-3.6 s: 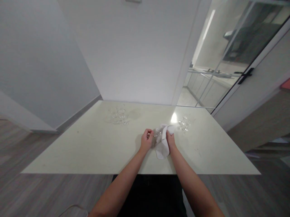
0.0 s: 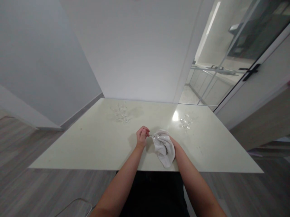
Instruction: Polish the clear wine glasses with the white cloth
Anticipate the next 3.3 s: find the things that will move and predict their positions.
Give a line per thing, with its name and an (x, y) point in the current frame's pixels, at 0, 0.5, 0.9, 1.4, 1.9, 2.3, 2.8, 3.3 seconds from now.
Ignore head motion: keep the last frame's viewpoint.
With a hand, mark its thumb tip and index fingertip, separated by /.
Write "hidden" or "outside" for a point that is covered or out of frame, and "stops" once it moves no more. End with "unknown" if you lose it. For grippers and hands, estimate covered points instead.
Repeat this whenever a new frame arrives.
white cloth: hidden hidden (163, 143) (162, 151) (164, 152) (164, 152) (163, 151) (161, 139)
clear wine glass: (159, 138) (157, 136) (167, 128) (157, 132) (155, 132) (156, 131) (155, 131) (148, 127)
left hand: (145, 128)/(149, 132) (144, 126)/(148, 131) (161, 134)/(160, 134) (156, 130)/(154, 128) (154, 129)/(156, 126) (153, 128)/(156, 126) (156, 129)/(156, 125) (145, 124)/(145, 120)

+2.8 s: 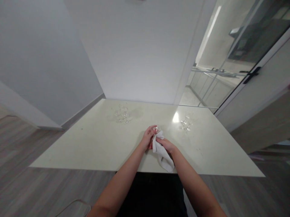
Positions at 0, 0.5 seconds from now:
white cloth: (163, 153) (161, 140)
clear wine glass: (155, 132) (148, 128)
left hand: (156, 130)/(156, 126) (145, 125)/(146, 121)
right hand: (155, 138)/(153, 142) (164, 129)/(160, 129)

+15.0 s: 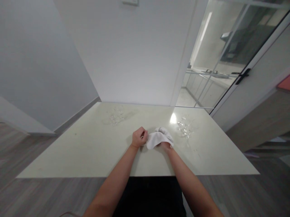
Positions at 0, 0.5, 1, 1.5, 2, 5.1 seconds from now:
white cloth: hidden hidden (158, 138) (155, 138) (155, 144) hidden
clear wine glass: (156, 133) (155, 134) (153, 134) (152, 133) (153, 139) (157, 133)

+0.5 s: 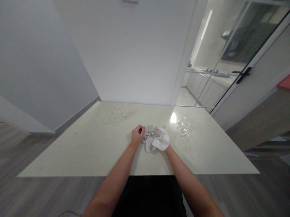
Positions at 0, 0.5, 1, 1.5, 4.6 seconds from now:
white cloth: hidden (158, 137) (155, 137) (155, 143) hidden
left hand: (144, 128)/(143, 132) (148, 133)/(146, 136) (144, 128)/(142, 133) (145, 130)/(143, 135) (148, 132)/(145, 134)

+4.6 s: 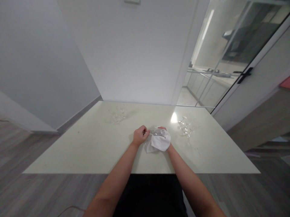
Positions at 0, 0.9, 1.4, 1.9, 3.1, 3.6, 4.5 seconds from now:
white cloth: hidden (164, 139) (161, 141) (159, 146) (160, 143) (160, 138) (160, 145)
clear wine glass: (158, 132) (161, 128) (159, 129) (158, 131) (162, 133) (160, 111) (177, 117)
left hand: (149, 131)/(146, 133) (161, 129)/(156, 122) (161, 128)/(158, 122) (159, 126)/(159, 125) (167, 141)/(166, 127) (166, 114)/(158, 105) (182, 117)/(177, 110)

